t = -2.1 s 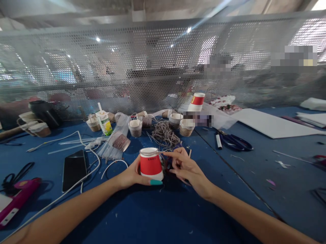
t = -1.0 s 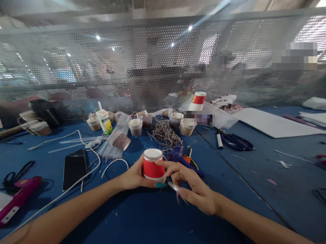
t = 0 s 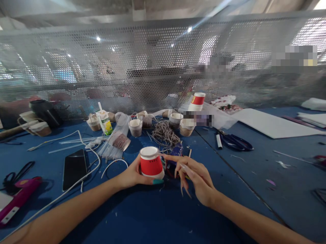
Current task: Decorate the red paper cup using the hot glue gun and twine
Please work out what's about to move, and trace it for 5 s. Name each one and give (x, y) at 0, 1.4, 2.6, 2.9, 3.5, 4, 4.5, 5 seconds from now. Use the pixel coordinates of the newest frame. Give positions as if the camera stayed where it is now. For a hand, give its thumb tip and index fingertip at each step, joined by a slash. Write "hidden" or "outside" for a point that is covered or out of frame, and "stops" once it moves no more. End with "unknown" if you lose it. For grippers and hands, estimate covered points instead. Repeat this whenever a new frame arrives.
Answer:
red and white paper cup: (151, 164) (151, 163) (149, 165) (151, 165) (151, 164) (148, 161) (147, 156) (145, 154)
left hand: (156, 183)/(155, 156) (158, 183)/(155, 155) (156, 184)/(156, 160) (156, 185)/(156, 159) (152, 178)/(155, 156) (153, 177)/(154, 155) (147, 169)/(150, 152) (143, 161)/(147, 152)
right hand: (183, 165)/(177, 173) (180, 176)/(171, 179) (173, 184)/(168, 187) (175, 184)/(166, 184) (194, 163)/(186, 173) (183, 173)/(172, 176) (187, 152)/(194, 145) (182, 165)/(186, 159)

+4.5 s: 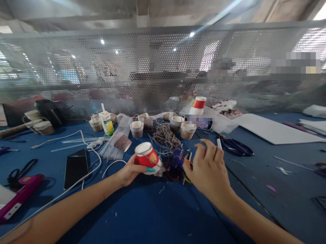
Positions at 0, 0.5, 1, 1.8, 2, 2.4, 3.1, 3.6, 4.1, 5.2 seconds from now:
red and white paper cup: (148, 157) (145, 155) (144, 154) (148, 158) (148, 158) (149, 159) (148, 157) (157, 141) (165, 129) (150, 152)
blue hot glue gun: (178, 159) (178, 161) (185, 155) (184, 165) (183, 168) (182, 168) (229, 87) (188, 102) hidden (202, 147)
left hand: (148, 170)/(151, 154) (144, 163)/(147, 153) (146, 165)/(148, 153) (153, 171)/(154, 157) (153, 172)/(153, 156) (153, 173)/(154, 157) (152, 170)/(154, 156) (159, 157)/(162, 130) (169, 138)/(168, 129) (158, 164)/(155, 152)
right hand: (187, 155)/(194, 148) (182, 168)/(186, 162) (182, 156)/(186, 161) unknown

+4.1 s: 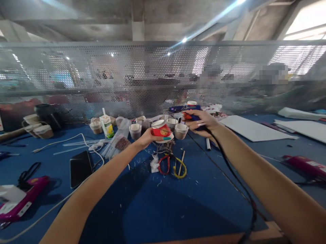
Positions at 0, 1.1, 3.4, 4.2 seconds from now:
red and white paper cup: (161, 131) (149, 151) (152, 158) (151, 156)
blue hot glue gun: hidden (187, 144) (180, 164) (177, 166)
left hand: (165, 139)/(164, 131) (156, 161)/(153, 151) (158, 170)/(157, 156) (161, 166)/(157, 157)

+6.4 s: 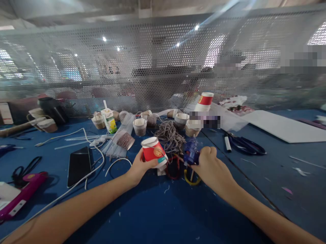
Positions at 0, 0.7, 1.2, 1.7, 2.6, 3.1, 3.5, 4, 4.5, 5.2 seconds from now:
red and white paper cup: (154, 152) (158, 157) (159, 157) (161, 160) (162, 161) (162, 161) (156, 157) (156, 157) (155, 157) (158, 163)
left hand: (160, 160)/(155, 147) (164, 167)/(159, 151) (165, 167)/(161, 151) (167, 172)/(163, 154) (168, 174)/(164, 153) (169, 174)/(163, 153) (166, 167)/(156, 150) (165, 166)/(155, 152) (164, 165)/(152, 155) (165, 181)/(165, 159)
right hand: (190, 160)/(198, 159) (181, 190)/(177, 185) (192, 166)/(188, 169) (195, 167)/(193, 171) (196, 178)/(188, 183) (210, 174)/(204, 182) (196, 185)/(187, 187) (195, 191)/(184, 190) (187, 198)/(179, 197) (192, 181)/(190, 190)

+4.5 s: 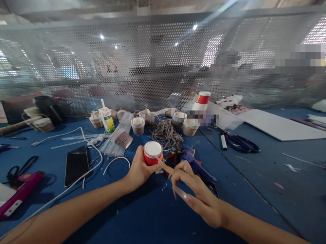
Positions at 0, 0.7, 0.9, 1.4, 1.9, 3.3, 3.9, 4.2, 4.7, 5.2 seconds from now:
red and white paper cup: (153, 155) (156, 161) (156, 163) (159, 165) (159, 165) (160, 168) (161, 170) (160, 167) (161, 167) (157, 163)
left hand: (162, 162)/(150, 153) (162, 178)/(162, 157) (159, 179)/(163, 159) (164, 184)/(167, 163) (164, 185)/(166, 163) (164, 190)/(168, 167) (165, 191)/(168, 165) (163, 188)/(167, 166) (165, 187)/(166, 162) (162, 183)/(164, 158)
right hand: (183, 194)/(176, 194) (189, 178)/(187, 187) (193, 172)/(188, 183) (192, 183)/(190, 189) (189, 187)/(189, 190) (191, 184)/(190, 189) (194, 195)/(193, 195) (192, 184)/(193, 190) (189, 189)/(188, 191) (182, 191)/(181, 191)

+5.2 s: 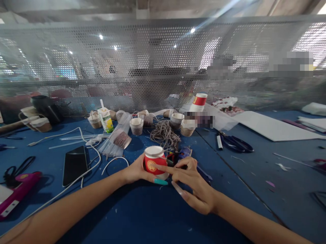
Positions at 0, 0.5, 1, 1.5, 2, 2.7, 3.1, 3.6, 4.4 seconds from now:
red and white paper cup: (155, 162) (149, 154) (149, 153) (148, 152) (149, 154) stops
blue hot glue gun: (187, 155) (187, 155) (186, 157) (189, 152) (190, 163) (184, 172) (184, 172) (185, 172) (189, 169)
left hand: (159, 182)/(162, 158) (155, 165)/(155, 151) (151, 158)/(152, 149) (153, 161)/(153, 149) (157, 169)/(157, 156) (161, 168)/(159, 154) stops
right hand: (179, 189)/(178, 189) (189, 160)/(190, 153) (189, 164)/(192, 163) (189, 156)/(190, 155) (178, 166)/(179, 165) (175, 172)/(177, 177) (175, 171)/(177, 176) (176, 170)/(183, 178) (178, 170)/(186, 176)

